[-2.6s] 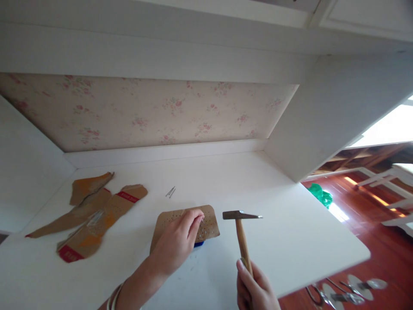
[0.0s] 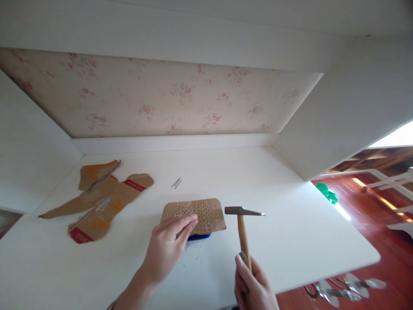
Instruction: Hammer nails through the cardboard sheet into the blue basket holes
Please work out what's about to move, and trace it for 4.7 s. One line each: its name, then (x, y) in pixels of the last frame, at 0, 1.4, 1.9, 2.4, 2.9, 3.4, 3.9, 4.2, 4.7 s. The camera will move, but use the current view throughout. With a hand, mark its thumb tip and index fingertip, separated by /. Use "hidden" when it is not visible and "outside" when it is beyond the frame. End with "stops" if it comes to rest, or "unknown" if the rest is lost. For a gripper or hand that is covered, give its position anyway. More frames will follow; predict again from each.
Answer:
wooden-handled hammer: (244, 243) (246, 244) (245, 242) (238, 229) (250, 229) (273, 228) (273, 229) (264, 228) (263, 228)
perforated cardboard sheet: (193, 215) (193, 215) (193, 215) (192, 216) (198, 215) (216, 212) (221, 214) (217, 214) (217, 214)
blue basket: (199, 237) (199, 237) (199, 237) (199, 237) (199, 237) (213, 236) (220, 237) stops
left hand: (194, 224)/(199, 219) (195, 226)/(199, 221) (193, 225)/(195, 221) (192, 226)/(196, 222) (196, 227)/(200, 223) (214, 223)/(218, 218) (224, 220)/(228, 218) stops
right hand: (239, 254)/(241, 274) (238, 254)/(237, 270) (230, 238)/(228, 247) (223, 222)/(226, 228) (232, 222)/(239, 228) (254, 221)/(263, 227) (254, 219)/(263, 224) (247, 220)/(255, 225) (247, 220)/(254, 224)

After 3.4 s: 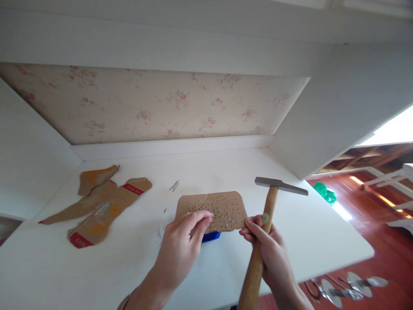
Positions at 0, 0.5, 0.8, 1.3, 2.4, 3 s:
wooden-handled hammer: (265, 225) (267, 226) (258, 226) stops
left hand: (208, 221)/(212, 216) (219, 219)/(222, 217) (218, 219)/(220, 217) (218, 220)/(221, 218) (221, 221)/(223, 211) (219, 220)/(222, 216)
right hand: (247, 219)/(256, 224) (249, 217)/(257, 222) (243, 219)/(250, 223) stops

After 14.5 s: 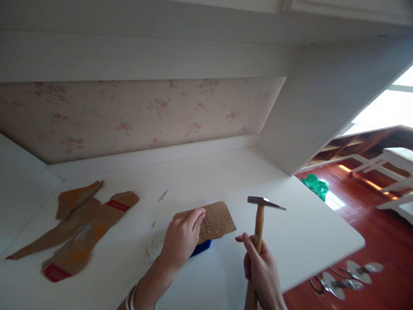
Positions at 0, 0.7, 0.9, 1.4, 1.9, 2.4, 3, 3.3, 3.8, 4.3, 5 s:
wooden-handled hammer: (258, 239) (257, 238) (258, 236) (257, 233) (247, 229) (251, 226) (238, 234) (257, 228) (243, 229) (240, 228) (239, 226)
perforated cardboard sheet: (206, 222) (206, 222) (206, 222) (206, 222) (198, 226) (190, 233) (181, 238) (189, 238) (191, 236) (194, 237) (195, 235)
steel nail: hidden hidden hidden hidden (184, 213) (174, 223) (162, 222) (178, 234) (181, 220) hidden hidden
left hand: (203, 215)/(207, 212) (202, 215)/(205, 212) (203, 214)/(205, 211) (201, 212)/(203, 210) (185, 214)/(186, 212) (171, 225)/(173, 220) (163, 225)/(164, 220) (172, 236)/(176, 230) (181, 224)/(184, 223) (190, 221)/(193, 220) (197, 218)/(200, 220)
right hand: (245, 234)/(239, 241) (242, 230)/(239, 237) (241, 228)/(242, 237) (241, 225)/(241, 235) (231, 221)/(240, 232) (230, 223)/(241, 234) (221, 230)/(230, 241) (235, 221)/(247, 231) (227, 226)/(237, 235) (225, 226)/(235, 234) (223, 225)/(233, 233)

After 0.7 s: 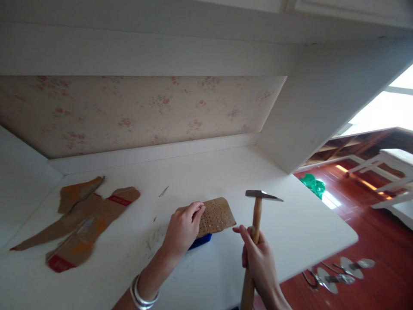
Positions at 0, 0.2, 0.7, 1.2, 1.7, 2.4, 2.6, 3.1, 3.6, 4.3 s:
wooden-handled hammer: (256, 232) (256, 230) (256, 227) (246, 223) (250, 220) (237, 228) (256, 222) (242, 223) (240, 222) (238, 221)
perforated cardboard sheet: (206, 218) (206, 218) (206, 218) (200, 219) (192, 224) (184, 229) (192, 228) (193, 228) (195, 229) (197, 227)
steel nail: hidden hidden hidden (185, 207) (177, 216) (165, 215) (180, 226) (182, 214) hidden hidden
left hand: (203, 209)/(206, 207) (204, 208)/(206, 206) (202, 206)/(204, 204) (186, 209)/(187, 207) (173, 218)/(175, 213) (165, 218)/(167, 213) (175, 228)/(178, 222) (183, 218)/(185, 217) (191, 215)/(194, 214) (198, 212)/(201, 215)
right hand: (242, 224)/(238, 231) (240, 222)/(240, 231) (240, 219)/(240, 229) (231, 215)/(239, 226) (230, 217)/(240, 227) (221, 224)/(229, 234) (235, 215)/(246, 225) (226, 220)/(236, 229) (224, 221)/(234, 228) (223, 219)/(232, 227)

